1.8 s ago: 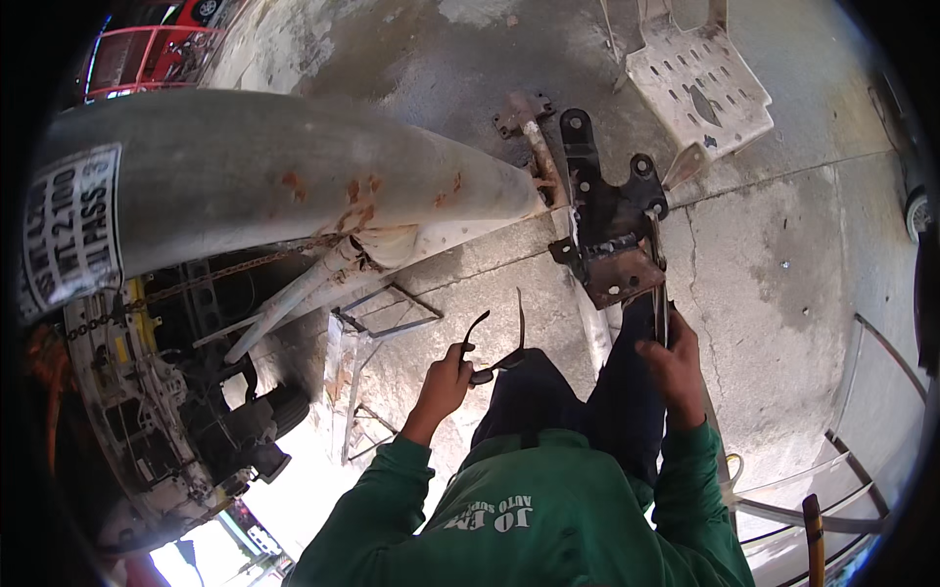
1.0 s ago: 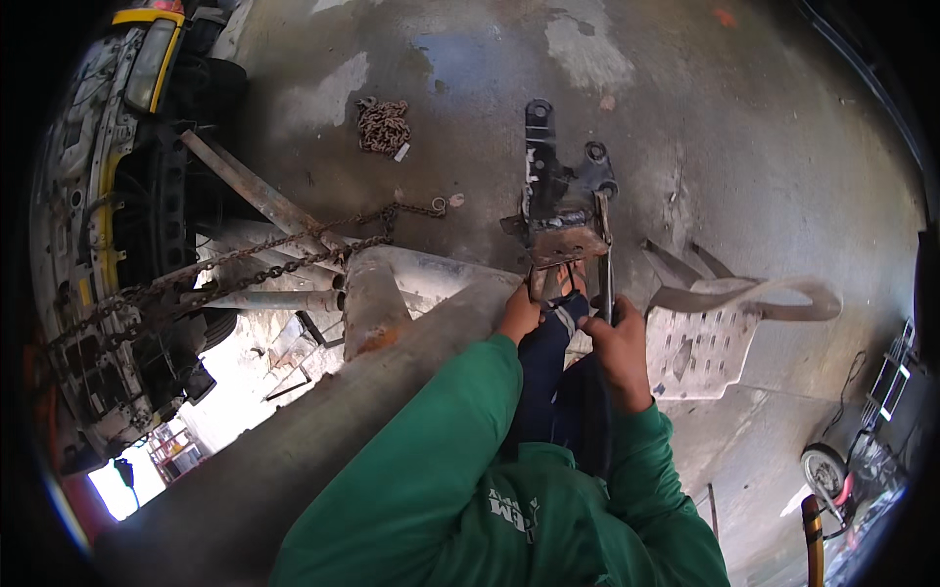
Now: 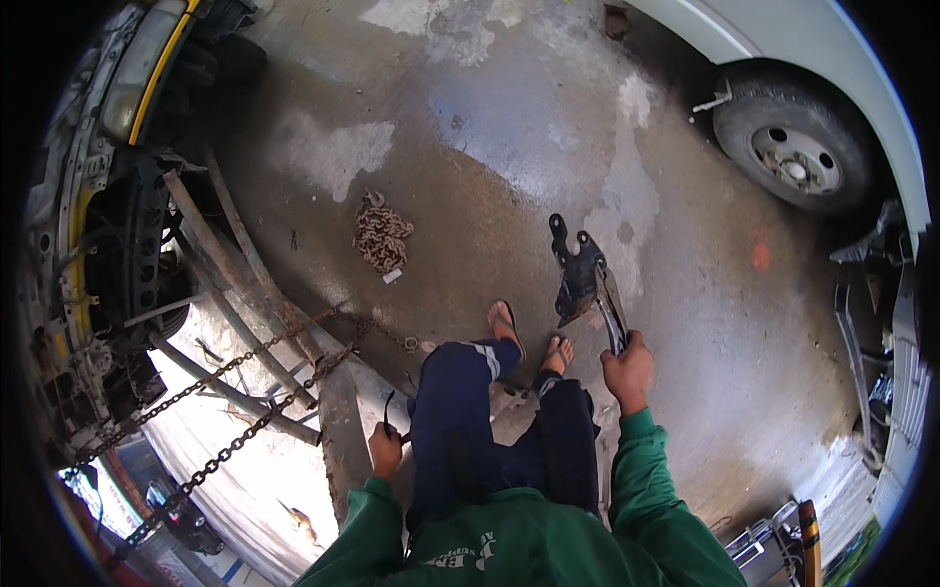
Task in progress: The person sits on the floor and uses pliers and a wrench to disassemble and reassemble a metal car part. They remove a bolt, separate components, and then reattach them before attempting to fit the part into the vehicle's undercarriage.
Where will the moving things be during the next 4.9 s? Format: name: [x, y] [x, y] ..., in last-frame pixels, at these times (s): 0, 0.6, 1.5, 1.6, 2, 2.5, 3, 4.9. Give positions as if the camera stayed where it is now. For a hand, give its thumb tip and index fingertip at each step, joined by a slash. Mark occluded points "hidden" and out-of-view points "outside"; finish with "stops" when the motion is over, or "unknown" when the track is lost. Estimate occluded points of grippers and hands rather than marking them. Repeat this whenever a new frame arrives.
black metal mounting bracket: [577, 276] [499, 76] outside outside outside outside outside outside
locking pliers: [611, 314] [521, 87] outside outside outside outside stops
dark sunglasses: [399, 429] [359, 223] outside outside outside outside outside hidden
left hand: [393, 433]/[391, 430] [340, 225]/[348, 233] outside outside outside outside outside unknown
right hand: [609, 353]/[628, 339] [512, 104]/[516, 107] outside outside outside outside outside unknown

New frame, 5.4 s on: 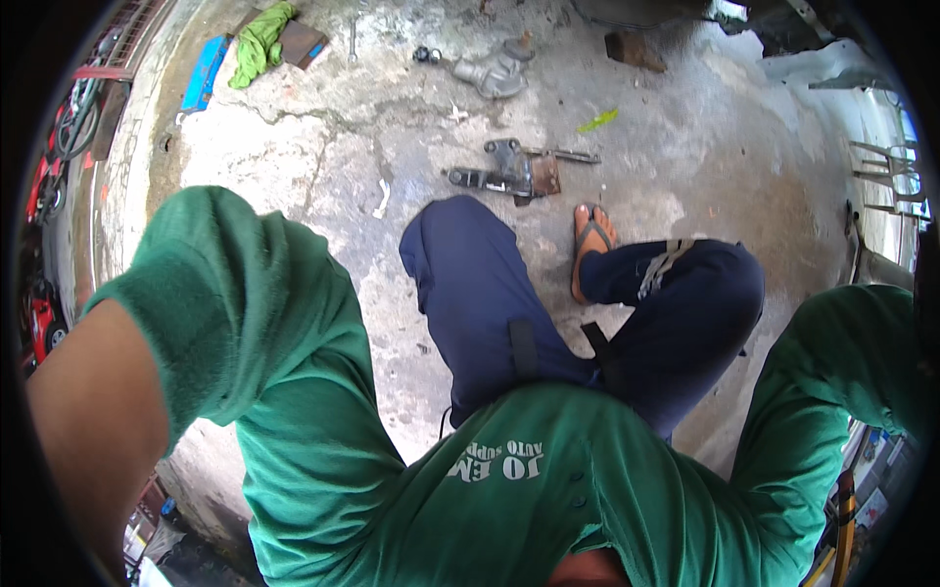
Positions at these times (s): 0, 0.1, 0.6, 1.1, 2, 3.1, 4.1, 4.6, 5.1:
black metal mounting bracket: [513, 172] [513, 172] [513, 172] [487, 165] [423, 163] [426, 156] [411, 159] stops
locking pliers: [567, 156] [567, 156] [567, 156] [538, 155] [485, 172] [480, 172] [502, 156] [514, 148] [514, 148]

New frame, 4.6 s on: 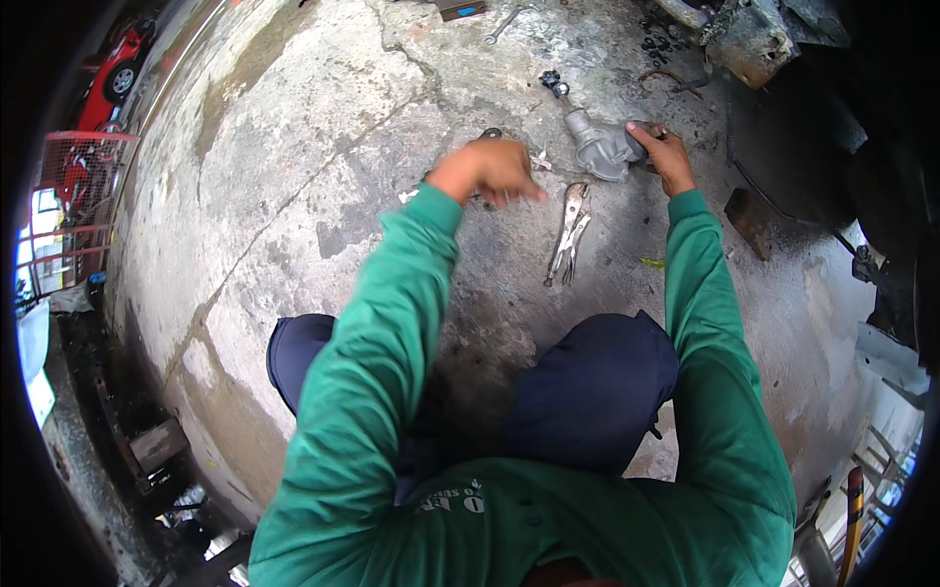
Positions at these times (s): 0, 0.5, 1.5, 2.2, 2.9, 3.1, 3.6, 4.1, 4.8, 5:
black metal mounting bracket: [489, 136] [489, 136] [489, 136] [489, 136] [489, 136] [489, 136] [463, 182] [471, 188] stops
silver steering gearbox: [602, 145] [590, 149] [548, 148] [601, 133] [655, 116] [647, 108] [589, 98] [557, 168] [532, 174] [534, 173]
left hand: [547, 195]/[521, 187] [454, 57]/[441, 61] [538, 94]/[523, 99] [550, 170]/[548, 154] [535, 94]/[543, 88] [492, 108]/[472, 112] [513, 151]/[499, 151] [504, 146]/[498, 151] [501, 135]/[498, 144] [500, 134]/[498, 145]
right hand: [634, 123]/[649, 123] [590, 137]/[627, 124] [639, 138]/[649, 141] [665, 71]/[673, 72] [699, 104]/[663, 91] [695, 99]/[641, 84] [629, 75]/[610, 83] [575, 151]/[592, 154] [524, 178]/[561, 165] [526, 178]/[563, 166]

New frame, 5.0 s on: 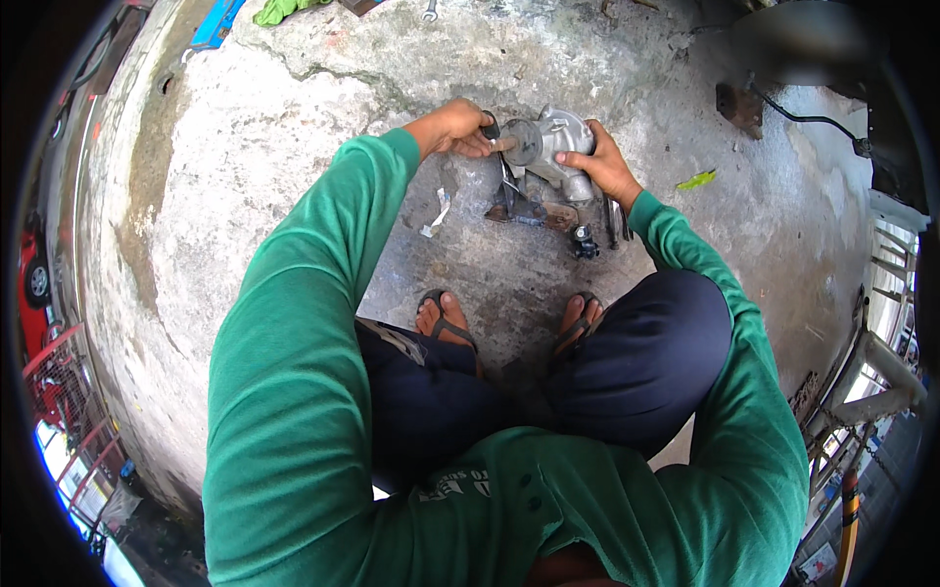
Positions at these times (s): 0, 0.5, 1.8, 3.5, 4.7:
black metal mounting bracket: [515, 195] [515, 194] [457, 239] [589, 188] [577, 156]
silver steering gearbox: [561, 148] [562, 148] [545, 168] [568, 151] [542, 157]
left hand: [492, 118]/[491, 130] [493, 119]/[493, 124] [433, 197]/[420, 183] [556, 160]/[529, 168] [550, 125]/[522, 130]
right hand: [556, 156]/[575, 127] [562, 151]/[576, 126] [563, 154]/[531, 168] [610, 246]/[619, 218] [618, 231]/[626, 211]

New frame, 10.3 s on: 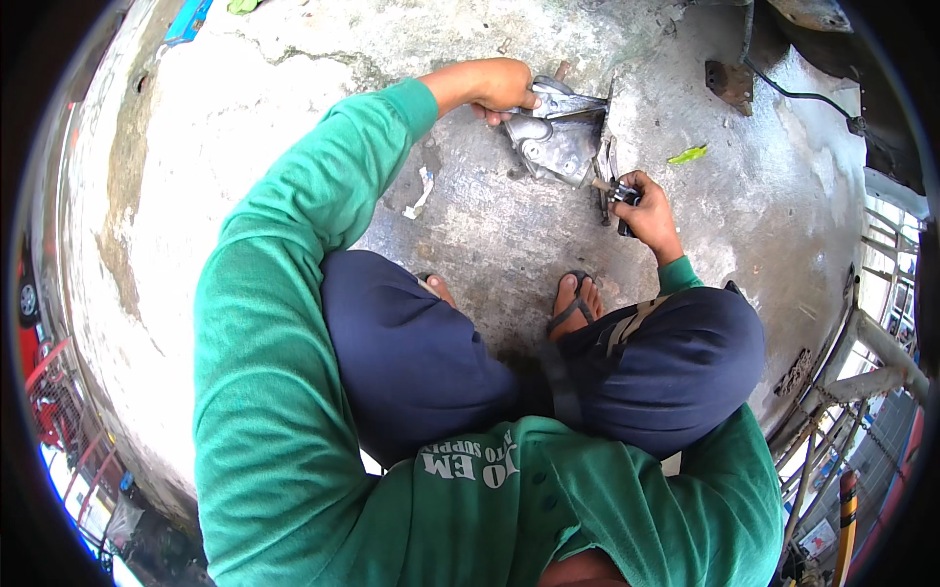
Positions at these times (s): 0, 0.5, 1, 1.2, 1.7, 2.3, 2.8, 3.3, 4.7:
black metal mounting bracket: [566, 132] [564, 132] [559, 129] [560, 128] [567, 134] [563, 134] [570, 136] [561, 131] [586, 142]
silver steering gearbox: [533, 132] [531, 133] [527, 131] [530, 129] [535, 133] [533, 132] [536, 137] [538, 134] [608, 172]
left hand: [539, 104]/[515, 109] [536, 109]/[513, 104] [538, 104]/[512, 100] [536, 105]/[511, 101] [539, 110]/[516, 100] [539, 111]/[517, 99] [543, 113]/[520, 97] [534, 116]/[512, 104] [563, 134]/[549, 127]
right hand: [614, 204]/[621, 189] [614, 203]/[619, 188] [614, 204]/[618, 186] [613, 205]/[617, 187] [612, 207]/[616, 190] [611, 206]/[615, 189] [611, 209]/[618, 191] [606, 204]/[606, 187] outside

